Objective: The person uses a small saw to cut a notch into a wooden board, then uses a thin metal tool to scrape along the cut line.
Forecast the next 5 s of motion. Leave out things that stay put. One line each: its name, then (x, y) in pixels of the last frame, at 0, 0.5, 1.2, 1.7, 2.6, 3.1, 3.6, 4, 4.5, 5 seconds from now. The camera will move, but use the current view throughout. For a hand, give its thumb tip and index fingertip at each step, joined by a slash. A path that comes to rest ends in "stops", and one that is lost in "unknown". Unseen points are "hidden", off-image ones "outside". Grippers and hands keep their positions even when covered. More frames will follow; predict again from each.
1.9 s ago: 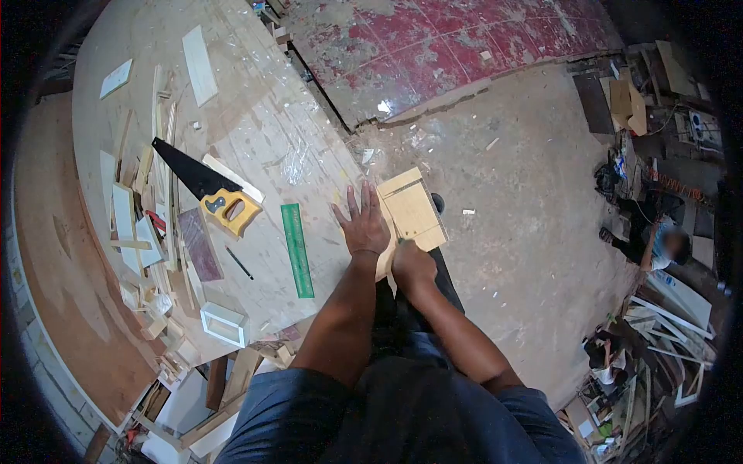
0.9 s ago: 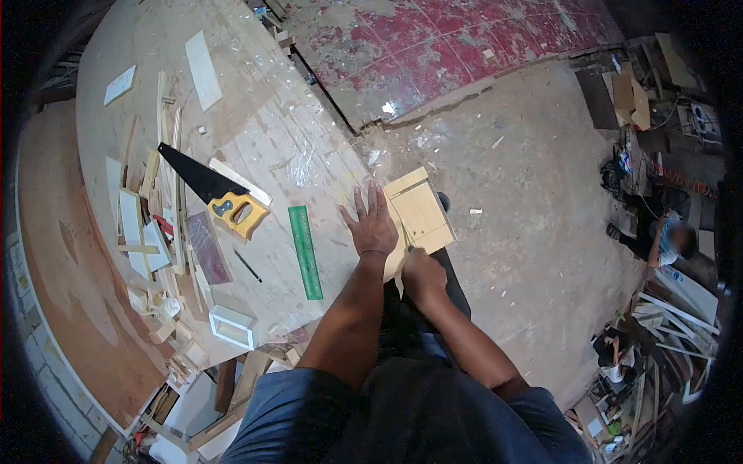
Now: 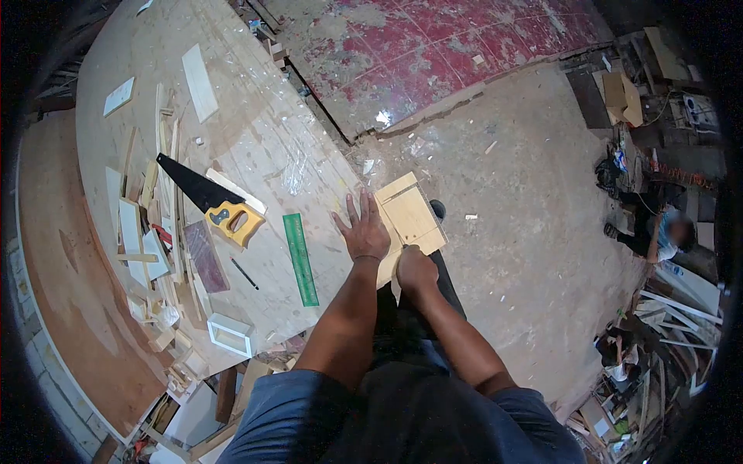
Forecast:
small narrow saw with black handle: (403, 241) (403, 247) (399, 242) (401, 243) (401, 243) (400, 242) (406, 258) (403, 246) stops
right hand: (408, 252)/(411, 257) (408, 267)/(413, 268) (400, 254)/(405, 259) (404, 260)/(411, 264) (407, 257)/(410, 258) (405, 255)/(410, 259) (412, 271)/(414, 274) (410, 262)/(413, 263) (411, 264)/(415, 267) (408, 259)/(411, 261)

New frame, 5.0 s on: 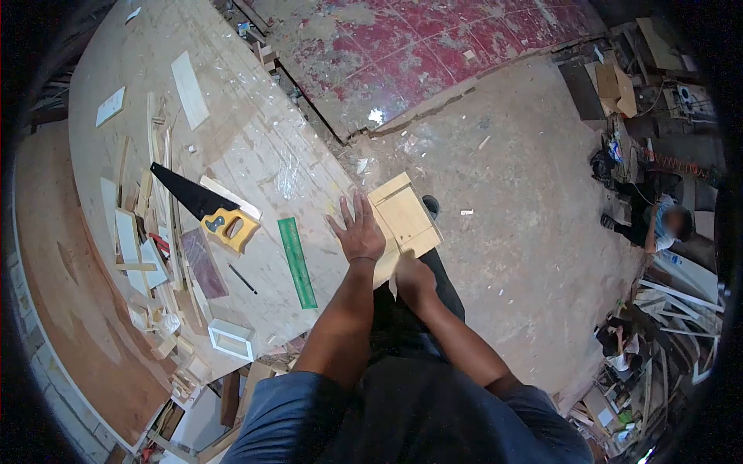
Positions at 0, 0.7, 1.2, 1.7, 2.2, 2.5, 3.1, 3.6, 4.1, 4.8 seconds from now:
small narrow saw with black handle: (399, 249) (401, 258) (405, 260) (404, 253) (406, 260) (407, 261) (407, 261) (405, 262) (425, 300) (464, 219)
right hand: (404, 259)/(407, 261) (401, 280)/(407, 280) (407, 276)/(414, 276) (406, 267)/(410, 267) (411, 273)/(416, 273) (411, 276)/(418, 274) (414, 284)/(419, 281) (415, 288)/(418, 284) (441, 330)/(445, 326) (467, 255)/(476, 253)

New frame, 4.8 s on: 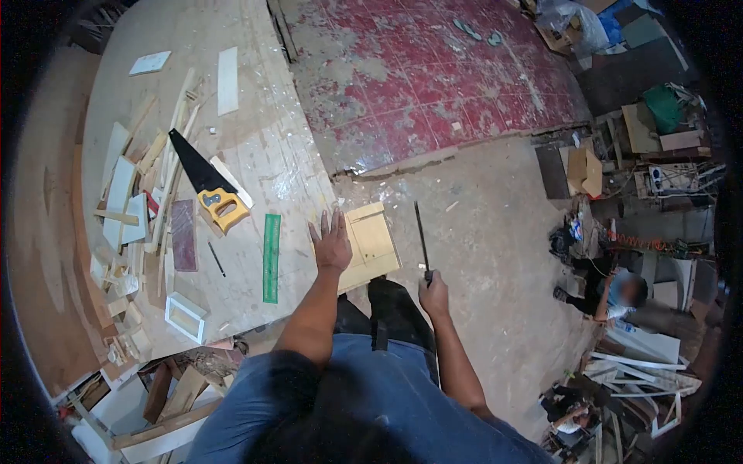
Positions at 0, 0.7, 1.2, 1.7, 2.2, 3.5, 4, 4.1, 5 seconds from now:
light wooden board: (361, 246) (353, 233) (344, 235) (340, 234) stops
small narrow saw with black handle: (423, 246) (381, 182) (362, 182) (359, 183) (344, 199) (349, 218) (350, 217) (348, 216) (352, 223)
left hand: (345, 236)/(340, 211) (322, 253)/(290, 251) (350, 222)/(325, 196) (336, 198)/(312, 180) stops
right hand: (421, 276)/(428, 277) (379, 221)/(380, 216) (365, 220)/(367, 214) (363, 220)/(364, 215) (349, 231)/(357, 229) (356, 242)/(363, 239) (358, 241)/(363, 238) (356, 240)/(360, 237) (360, 245)/(362, 239)

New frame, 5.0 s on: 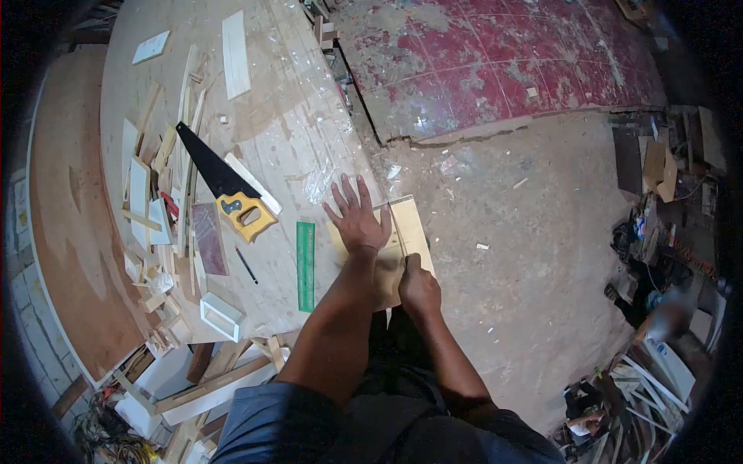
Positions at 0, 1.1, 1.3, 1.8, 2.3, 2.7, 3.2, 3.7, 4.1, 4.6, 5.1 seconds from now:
small narrow saw with black handle: (402, 241) (397, 232) (394, 230) (393, 227) (396, 228) (394, 224) (396, 230) (400, 239) (396, 242) (394, 229) (390, 228)
right hand: (409, 272)/(413, 263) (400, 249)/(404, 250) (396, 245)/(403, 246) (397, 248)/(401, 243) (399, 248)/(404, 247) (393, 239)/(399, 244) (396, 246)/(401, 253) (403, 254)/(405, 257) (400, 267)/(401, 273) (393, 243)/(398, 243) (394, 246)/(403, 232)

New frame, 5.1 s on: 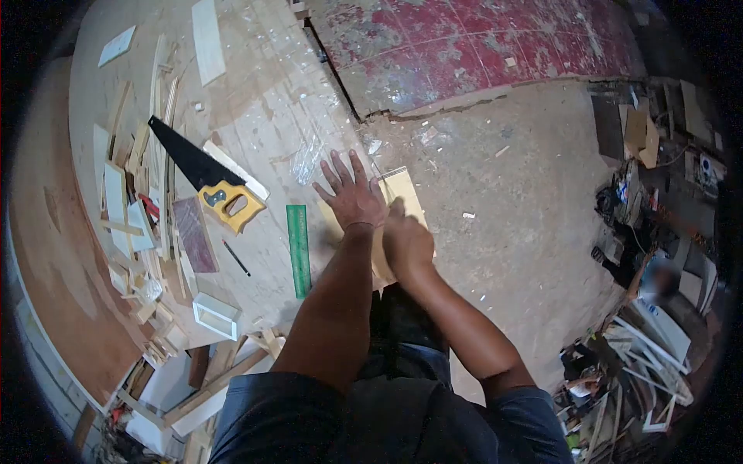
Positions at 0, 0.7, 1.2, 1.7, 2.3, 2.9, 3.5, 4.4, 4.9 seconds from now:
right hand: (394, 220)/(401, 205) (399, 236)/(407, 215) (405, 250)/(405, 216) (404, 232)/(410, 228) (394, 249)/(405, 250) (403, 231)/(408, 240) (394, 209)/(401, 216) (397, 219)/(404, 226) (398, 212)/(404, 223)

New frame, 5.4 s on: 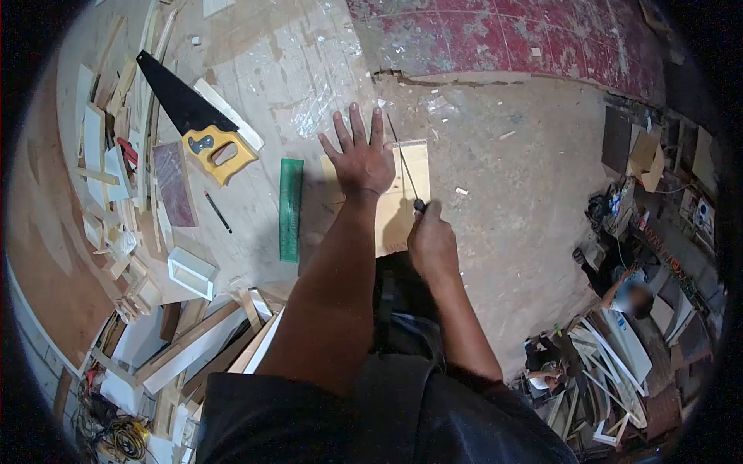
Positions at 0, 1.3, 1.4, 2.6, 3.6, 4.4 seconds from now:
small narrow saw with black handle: (409, 174) (410, 195) (406, 192) (414, 178) (408, 171) (399, 164)
right hand: (419, 216)/(424, 221) (419, 232)/(424, 237) (418, 224)/(423, 230) (425, 196)/(432, 201) (414, 185)/(417, 191) (397, 181)/(400, 187)

